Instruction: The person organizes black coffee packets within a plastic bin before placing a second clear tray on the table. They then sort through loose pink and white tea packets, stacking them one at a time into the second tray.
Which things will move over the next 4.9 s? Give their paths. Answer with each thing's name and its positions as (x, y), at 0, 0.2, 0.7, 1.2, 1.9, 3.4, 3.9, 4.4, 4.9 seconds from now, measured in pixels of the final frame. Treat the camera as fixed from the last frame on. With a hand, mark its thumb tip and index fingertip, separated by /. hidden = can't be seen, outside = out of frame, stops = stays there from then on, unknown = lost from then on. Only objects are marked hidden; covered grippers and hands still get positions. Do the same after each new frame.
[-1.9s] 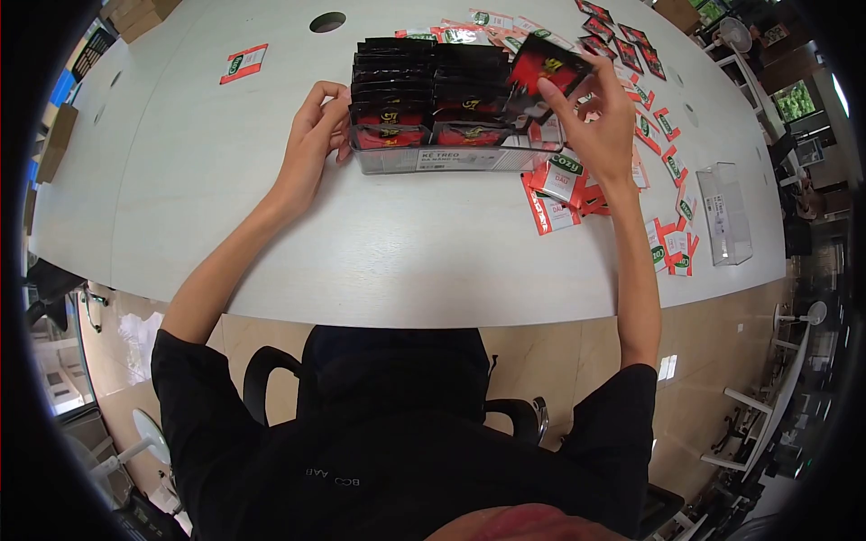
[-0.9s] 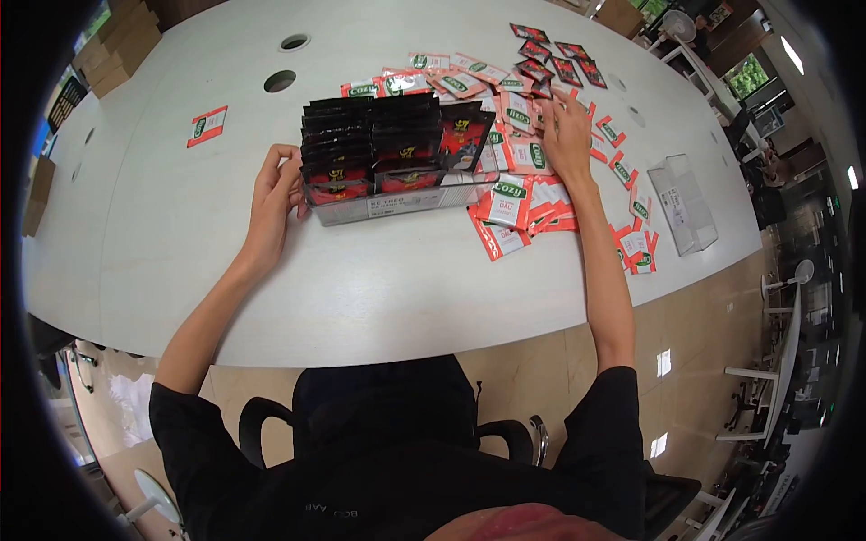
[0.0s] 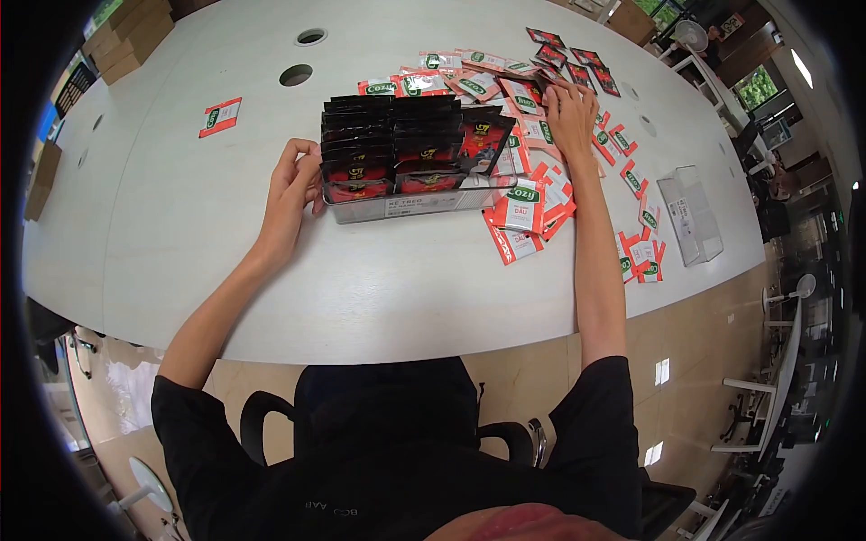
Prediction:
black and red coffee packet: (545, 77) (549, 75) (551, 74) (583, 96) (548, 119) (536, 101) (483, 115) (483, 118) hidden
right hand: (549, 93)/(552, 88) (545, 95)/(548, 89) (551, 88)/(556, 80) (585, 104)/(603, 92) (538, 129)/(575, 105) (531, 112)/(558, 89) (499, 136)/(497, 105) (486, 174)/(498, 94) (476, 160)/(501, 106)

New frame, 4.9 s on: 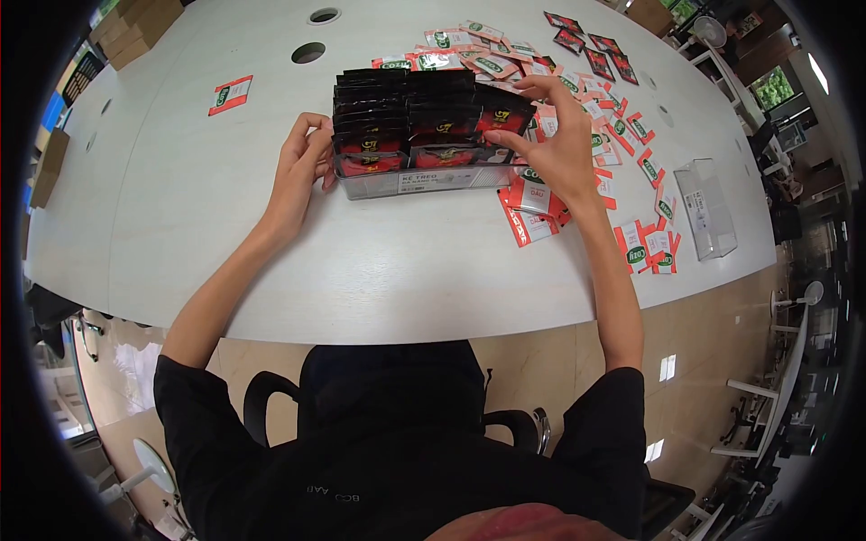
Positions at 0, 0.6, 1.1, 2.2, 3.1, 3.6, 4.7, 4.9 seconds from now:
black and red coffee packet: (543, 64) (543, 64) (543, 64) (612, 73) (610, 78) (573, 84) (511, 124) (510, 134)
left hand: (329, 127)/(334, 134) (316, 123)/(290, 112) (316, 124)/(297, 129) (313, 121)/(314, 129) (318, 121)/(322, 130) stops
right hand: (493, 138)/(520, 85) (560, 103)/(560, 78) (575, 104)/(579, 92) (612, 75)/(629, 70) (598, 74)/(579, 71) (549, 93)/(554, 81) (505, 138)/(512, 83) (511, 153)/(513, 71)

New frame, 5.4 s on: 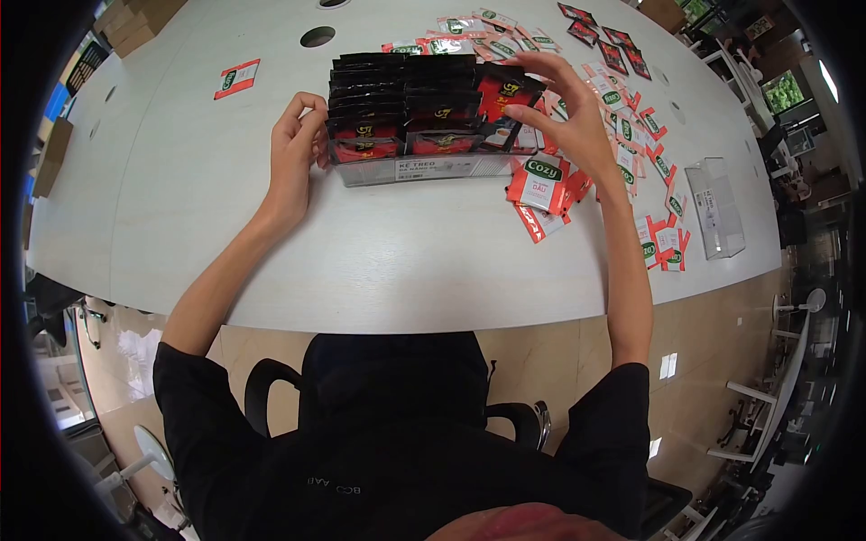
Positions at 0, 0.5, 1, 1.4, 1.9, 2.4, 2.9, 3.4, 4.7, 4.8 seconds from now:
black and red coffee packet: (509, 104) (509, 104) (505, 116) stops
pink tea packet: hidden hidden hidden hidden hidden hidden hidden (602, 114) (606, 87) (616, 89)
right hand: (509, 116)/(521, 59) (515, 106)/(515, 77) (527, 93)/(517, 74) (586, 87)/(586, 73) (558, 106)/(555, 82) (568, 107)/(572, 83) (556, 124)/(567, 92) (616, 94)/(608, 80) (584, 94)/(614, 68) (590, 89)/(622, 66)

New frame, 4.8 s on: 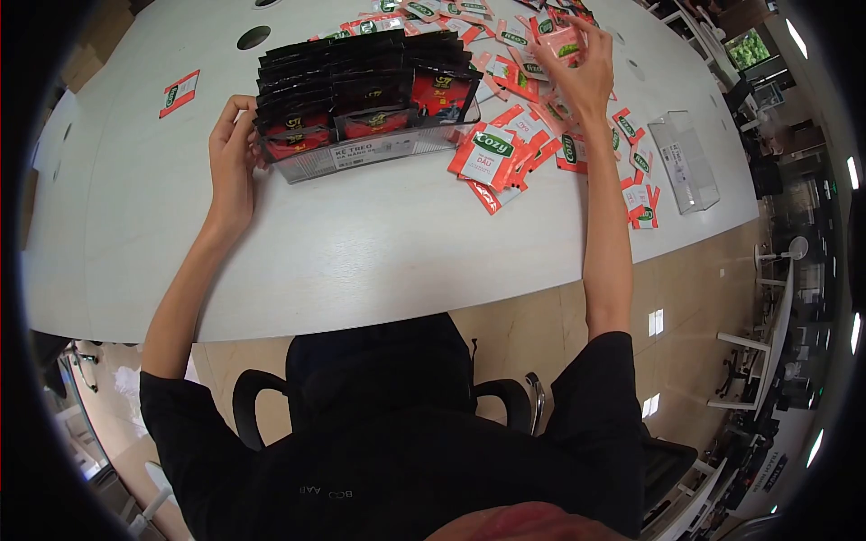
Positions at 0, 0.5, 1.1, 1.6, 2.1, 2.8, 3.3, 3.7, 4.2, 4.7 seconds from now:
pink tea packet: (563, 47) (541, 80) hidden hidden hidden hidden hidden hidden hidden hidden
red and white Cozy tea packets: (487, 156) (487, 156) (487, 156) (487, 156) (501, 129) (568, 24) (587, 22) (539, 61) hidden hidden
pink and white Cozy tea packet: hidden hidden hidden hidden hidden hidden hidden hidden (527, 79) (585, 57)
right hand: (535, 50)/(569, 23) (527, 49)/(561, 14) (541, 69)/(541, 48) (519, 76)/(537, 27) (517, 145)/(506, 100) (574, 36)/(589, 28) (594, 27)/(617, 13) (590, 25)/(607, 8) (520, 103)/(528, 62) (573, 65)/(580, 38)

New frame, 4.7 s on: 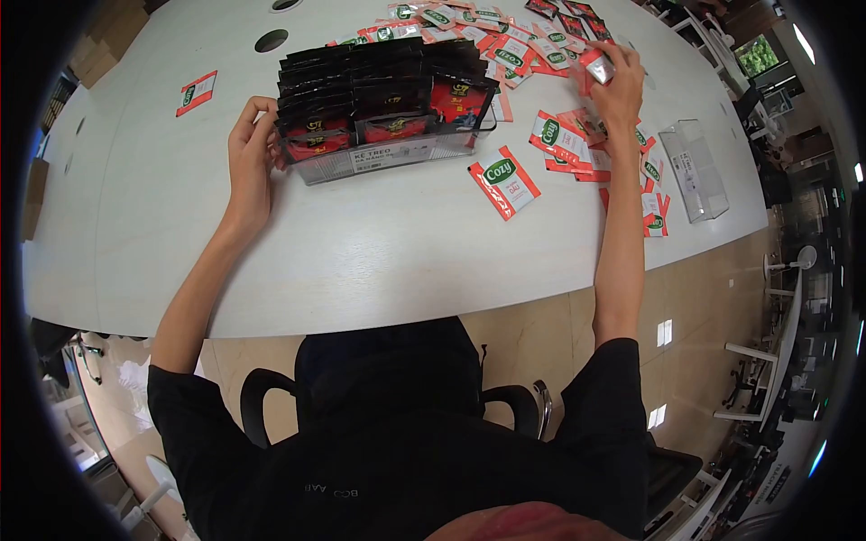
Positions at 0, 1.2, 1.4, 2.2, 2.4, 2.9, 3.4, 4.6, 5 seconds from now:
clear plastic bin of coffee packets: (387, 128) (387, 128) (387, 128) (387, 128) (387, 128) (387, 128) (387, 128) (326, 132) (290, 133)
pink and white Cozy tea packet: (597, 66) (571, 52) (554, 56) (548, 58) hidden hidden hidden hidden hidden
pink tea packet: hidden (505, 65) (505, 65) (507, 68) (514, 66) (545, 85) (513, 156) stops
pink and white Cozy tea packet: hidden hidden hidden hidden hidden hidden hidden (451, 71) (419, 73)
right hand: (586, 74)/(592, 47) (589, 65)/(589, 46) (553, 58)/(558, 36) (502, 76)/(510, 55) (511, 69)/(506, 55) (553, 81)/(575, 67) (531, 61)/(537, 37) (498, 77)/(488, 58) (449, 100)/(437, 73)

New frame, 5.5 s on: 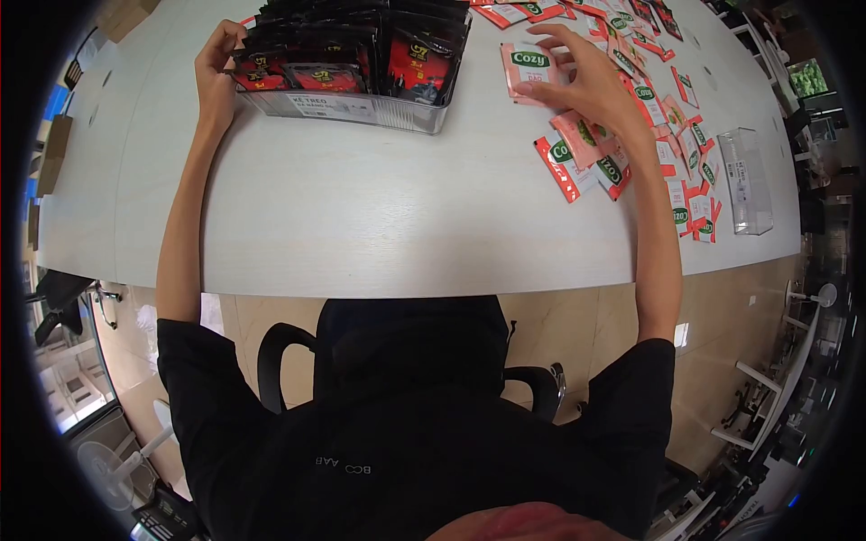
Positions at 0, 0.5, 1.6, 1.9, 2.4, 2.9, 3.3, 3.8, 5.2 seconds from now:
pink and white Cozy tea packet: (530, 72) (598, 20) hidden hidden hidden hidden hidden hidden hidden
pink and white Cozy tea packet: hidden (546, 25) (559, 47) (552, 49) (605, 10) (616, 37) hidden hidden hidden
left hand: (239, 55)/(240, 46) (243, 48)/(244, 45) (245, 46)/(242, 49) (245, 47)/(246, 48) (234, 48)/(246, 47) (236, 46)/(259, 31) (237, 30)/(260, 33) (238, 19)/(256, 42) (237, 31)/(257, 24)
right hand: (522, 86)/(538, 27) (580, 28)/outside (582, 60)/(575, 5) (566, 63)/(553, 29) (596, 17)/outside (627, 34)/(638, 20) (542, 25)/outside (534, 2)/outside (663, 53)/(673, 39)

